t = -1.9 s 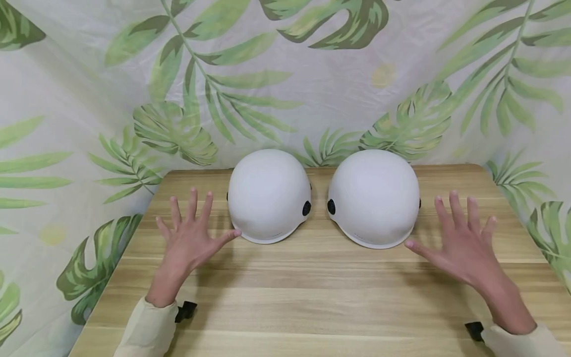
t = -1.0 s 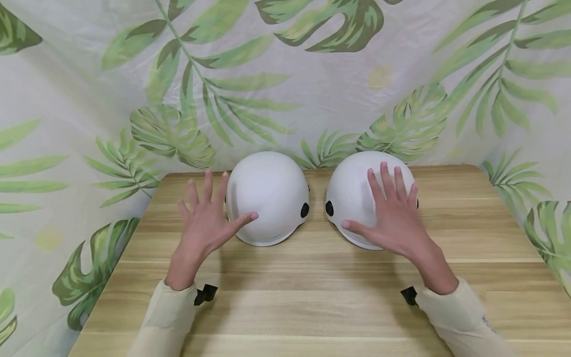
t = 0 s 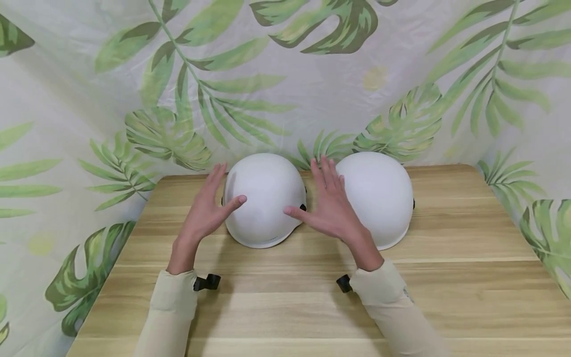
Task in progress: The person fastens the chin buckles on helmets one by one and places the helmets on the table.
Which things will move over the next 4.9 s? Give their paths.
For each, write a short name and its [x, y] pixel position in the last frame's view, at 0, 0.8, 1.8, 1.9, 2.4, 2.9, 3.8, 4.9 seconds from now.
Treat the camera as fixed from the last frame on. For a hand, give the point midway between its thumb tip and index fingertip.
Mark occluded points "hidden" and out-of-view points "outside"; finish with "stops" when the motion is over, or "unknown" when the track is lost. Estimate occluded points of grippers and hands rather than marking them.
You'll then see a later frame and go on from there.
white helmet with black lining and chin strap: [264, 199] [263, 199] [261, 199] [260, 199] [256, 198] [256, 196] [253, 194] [250, 191]
left hand: [226, 179] [220, 182] [220, 184] [219, 183] [216, 180] [217, 179] [211, 177] [202, 171]
right hand: [290, 183] [280, 186] [278, 187] [278, 187] [276, 188] [277, 186] stops

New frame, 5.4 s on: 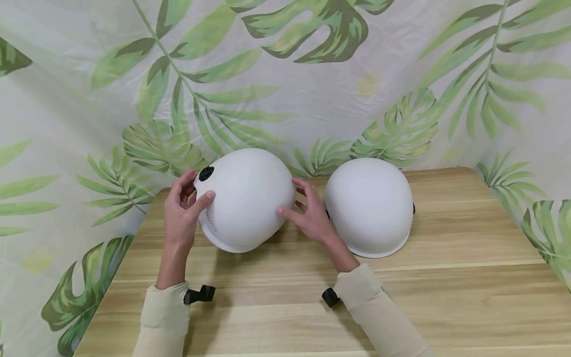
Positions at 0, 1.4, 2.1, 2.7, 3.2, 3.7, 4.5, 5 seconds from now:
white helmet with black lining and chin strap: [246, 199] [249, 199] [255, 199] [259, 202] [265, 200] [257, 199] stops
left hand: [196, 182] [199, 179] [226, 183] [208, 192] [218, 198] [208, 193] [204, 192] [199, 190]
right hand: [275, 193] [274, 193] [275, 191] [282, 182] [288, 177] [289, 183] [293, 187] [292, 189]

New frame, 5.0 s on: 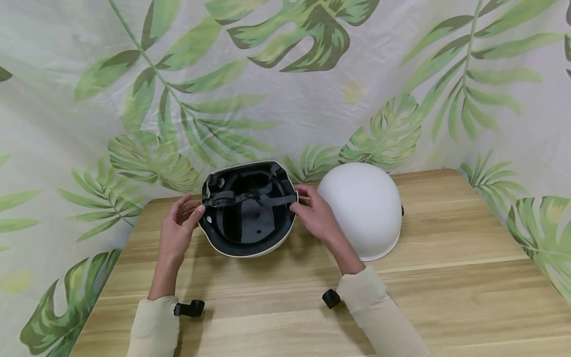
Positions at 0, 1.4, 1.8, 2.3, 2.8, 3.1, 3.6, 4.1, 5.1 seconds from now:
left hand: [189, 199] [181, 203] [181, 208] [184, 207] [185, 203] [186, 203] [186, 201] [189, 203] [190, 203]
right hand: [282, 195] [280, 200] [234, 193] [207, 193] [205, 203] [206, 208] [211, 204] [217, 205] [204, 214]

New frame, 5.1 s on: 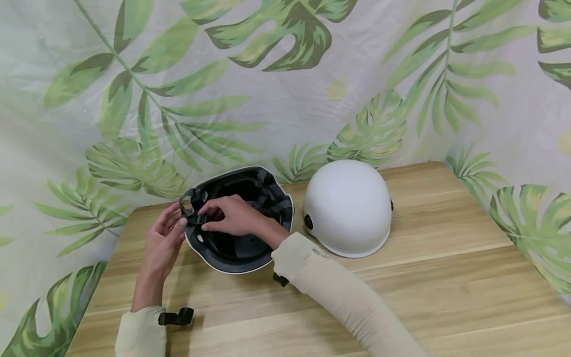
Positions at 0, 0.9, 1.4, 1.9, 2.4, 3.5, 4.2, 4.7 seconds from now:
left hand: [177, 209] [154, 199] [155, 189] [180, 187] [210, 191] [228, 203] stops
right hand: [192, 220] [214, 199] [229, 184] [234, 192] [238, 196] [246, 198] stops

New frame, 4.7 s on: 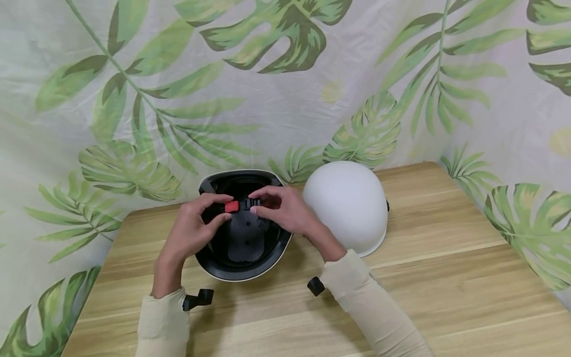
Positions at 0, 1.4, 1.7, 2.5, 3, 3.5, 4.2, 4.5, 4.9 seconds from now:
left hand: [223, 209] [222, 207] [225, 207] [229, 210] [229, 213] [222, 211] [187, 210] [184, 210] [182, 210]
right hand: [241, 204] [237, 203] [236, 203] [239, 206] [238, 208] [245, 207] [266, 202] stops

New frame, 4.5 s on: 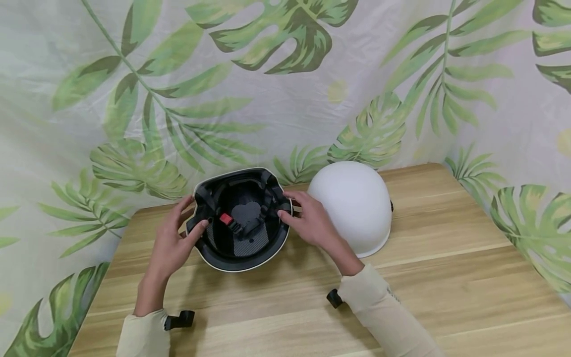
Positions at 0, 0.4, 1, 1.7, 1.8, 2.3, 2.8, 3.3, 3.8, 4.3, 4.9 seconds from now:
white helmet with black lining and chin strap: [241, 219] [240, 218] [236, 217] [230, 217] stops
left hand: [191, 208] [189, 207] [184, 213] [173, 211] [172, 210] [171, 208] [180, 210] [180, 212] [187, 209] stops
right hand: [271, 201] [271, 202] [269, 202] [264, 209] [262, 211] [261, 218] [265, 217] [261, 225] stops

